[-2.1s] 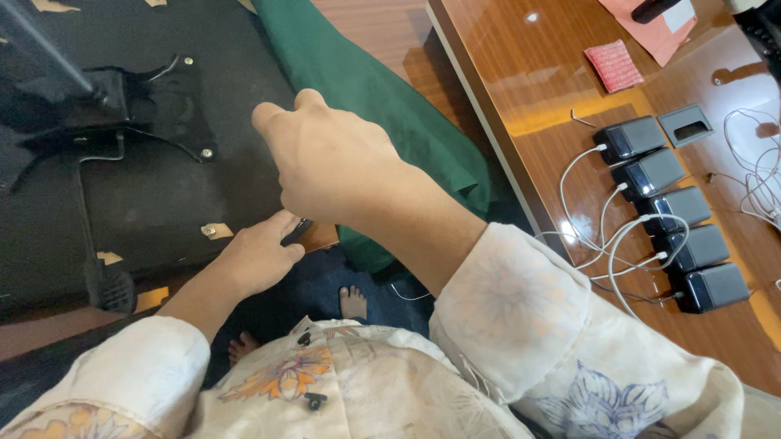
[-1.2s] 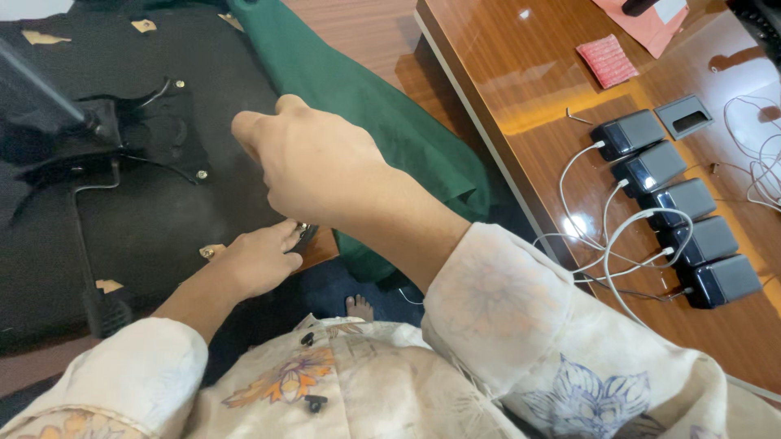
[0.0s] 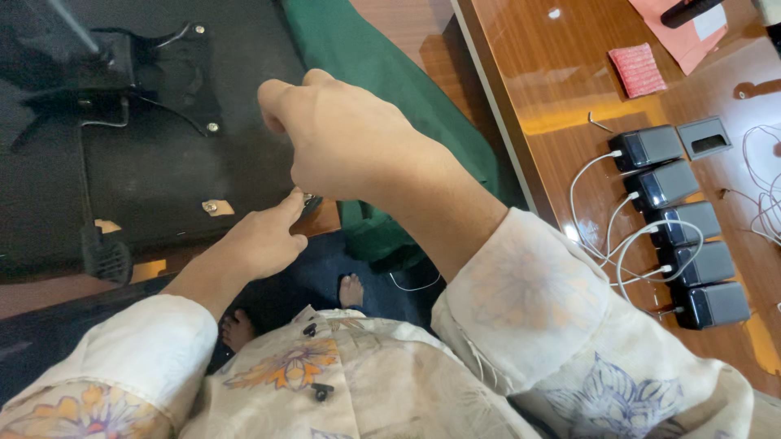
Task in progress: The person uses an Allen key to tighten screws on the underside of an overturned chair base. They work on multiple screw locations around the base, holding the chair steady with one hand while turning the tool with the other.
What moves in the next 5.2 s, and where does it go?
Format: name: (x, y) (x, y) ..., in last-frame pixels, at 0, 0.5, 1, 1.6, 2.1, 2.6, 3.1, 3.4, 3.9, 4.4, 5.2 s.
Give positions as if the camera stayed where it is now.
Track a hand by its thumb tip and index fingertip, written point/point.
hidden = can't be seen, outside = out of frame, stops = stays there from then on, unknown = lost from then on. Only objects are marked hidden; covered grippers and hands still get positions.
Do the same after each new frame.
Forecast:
black-handled screwdriver: hidden hidden hidden (295, 157) (290, 153) (295, 162) (298, 162) (298, 158) (286, 173) (285, 172) (279, 163)
left hand: (296, 240)/(293, 186) (301, 236)/(302, 191) (311, 218)/(306, 178) (307, 225)/(295, 179) (311, 238)/(296, 184) (305, 248)/(291, 195) (307, 248)/(291, 196) (307, 243)/(294, 193) (315, 178)/(297, 145) (305, 171)/(300, 160) (299, 169)/(294, 155)
right hand: (317, 161)/(284, 122) (305, 164)/(281, 124) (303, 160)/(285, 128) (305, 184)/(290, 141) (317, 165)/(286, 139) (301, 147)/(294, 125) (304, 154)/(296, 124) (314, 158)/(287, 131) (296, 179)/(279, 134) (296, 180)/(283, 139) (282, 158)/(276, 130)

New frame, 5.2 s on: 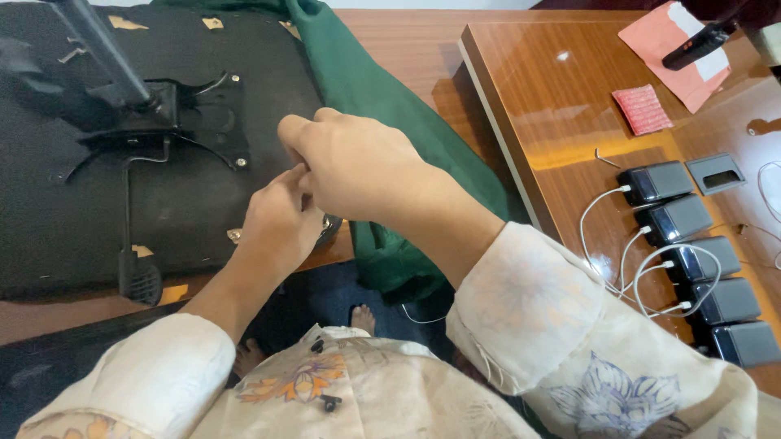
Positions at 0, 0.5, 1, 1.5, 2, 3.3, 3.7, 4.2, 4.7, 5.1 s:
black-handled screwdriver: (305, 185) (311, 167) (311, 177) hidden hidden hidden hidden hidden hidden hidden
left hand: (322, 192)/(317, 179) (331, 194)/(323, 189) (327, 196)/(324, 183) (324, 198)/(316, 188) (323, 199)/(317, 189) (332, 192)/(327, 174) (328, 192)/(331, 162) (327, 196)/(331, 167) (332, 192)/(327, 173) (336, 196)/(326, 179)
right hand: (309, 181)/(305, 156) (314, 188)/(323, 147) (321, 198)/(305, 153) (290, 173)/(305, 143) (294, 176)/(306, 145) (319, 191)/(303, 159) (319, 184)/(306, 154) (321, 195)/(304, 153) (304, 174)/(309, 140) (309, 178)/(318, 144)

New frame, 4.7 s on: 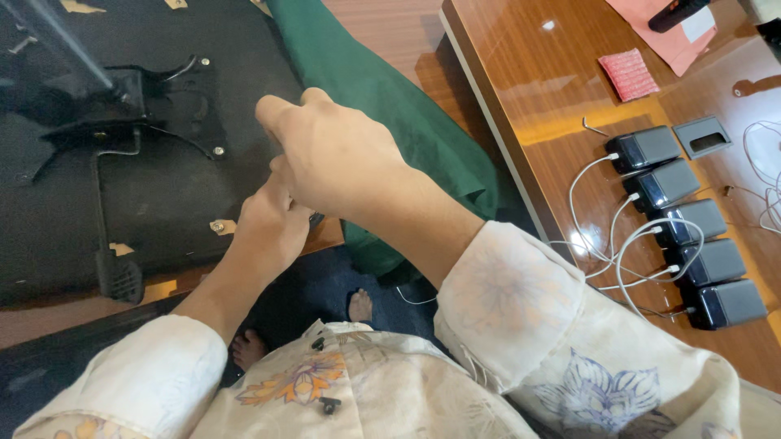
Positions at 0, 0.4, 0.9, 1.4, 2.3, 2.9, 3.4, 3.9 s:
black-handled screwdriver: hidden hidden (290, 190) (292, 177) (297, 155) (297, 158) (298, 157) (291, 157)
right hand: (281, 170)/(284, 133) (287, 174)/(294, 138) (295, 186)/(278, 151) (290, 182)/(271, 144) (289, 168)/(281, 143) (309, 174)/(259, 144) (308, 178)/(265, 143) (293, 176)/(255, 133)

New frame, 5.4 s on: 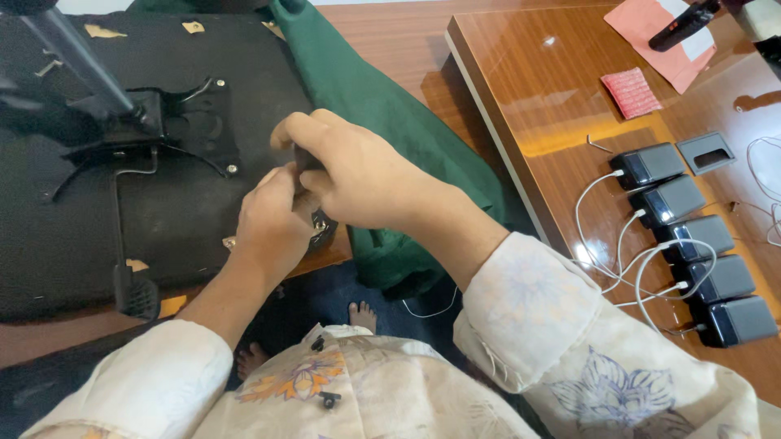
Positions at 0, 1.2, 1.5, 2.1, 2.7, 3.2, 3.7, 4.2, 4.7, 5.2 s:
black-handled screwdriver: (306, 162) (306, 162) (304, 167) (312, 167) (312, 163) (306, 168) (305, 172) stops
left hand: (318, 186)/(313, 165) (319, 191)/(312, 167) (310, 182)/(317, 157) (323, 188)/(320, 171) (321, 196)/(324, 185) (326, 191)/(323, 180) (315, 192)/(313, 176) (315, 189)/(309, 171) (319, 190)/(317, 159) (315, 190)/(313, 171)
right hand: (307, 179)/(280, 145) (297, 177)/(290, 157) (309, 182)/(284, 160) (310, 185)/(298, 169) (304, 178)/(314, 153) (298, 184)/(300, 162) (308, 182)/(302, 164) (302, 184)/(296, 166) (311, 188)/(301, 164) (306, 188)/(296, 159)

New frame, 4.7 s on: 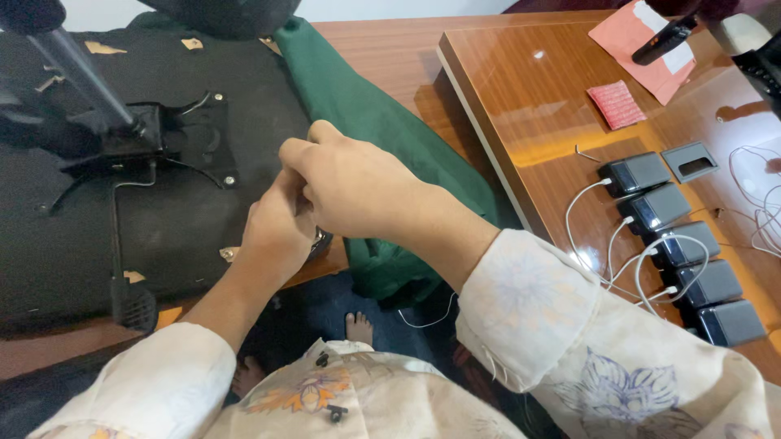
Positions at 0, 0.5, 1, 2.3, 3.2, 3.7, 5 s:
black-handled screwdriver: (303, 188) (301, 184) (306, 187) (301, 179) (288, 176) (292, 174) hidden
left hand: (315, 198)/(312, 167) (310, 198)/(309, 179) (319, 204)/(313, 177) (314, 200)/(314, 186) (300, 201)/(305, 182) (308, 206)/(306, 191) (320, 205)/(317, 196)
right hand: (307, 196)/(298, 173) (303, 196)/(292, 168) (312, 216)/(306, 182) (309, 194)/(286, 169) (291, 198)/(276, 170) (285, 188)/(284, 164) (308, 205)/(293, 166)

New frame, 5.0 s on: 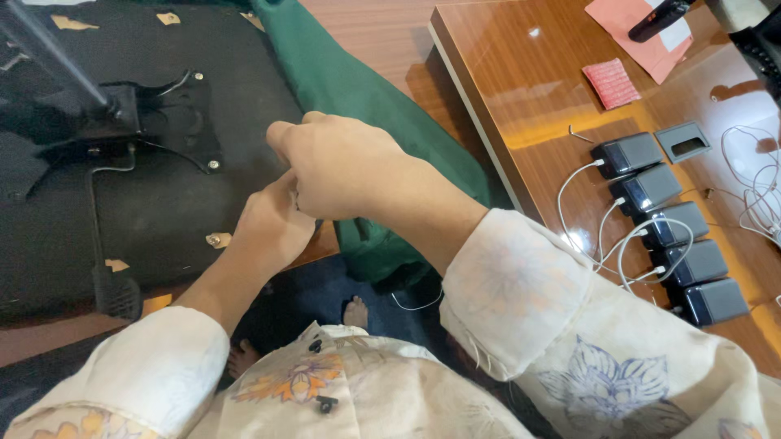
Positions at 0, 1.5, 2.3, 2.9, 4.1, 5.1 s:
black-handled screwdriver: hidden (281, 173) (284, 180) (291, 215) (301, 210) hidden
left hand: (315, 193)/(312, 184) (301, 192)/(295, 178) (311, 196)/(296, 190) (314, 205)/(303, 193) (328, 206)/(312, 199) (313, 198)/(307, 195)
right hand: (301, 194)/(285, 153) (290, 200)/(266, 166) (273, 178)/(281, 155) (283, 191)/(292, 173) (274, 182)/(305, 175) (295, 193)/(297, 171)

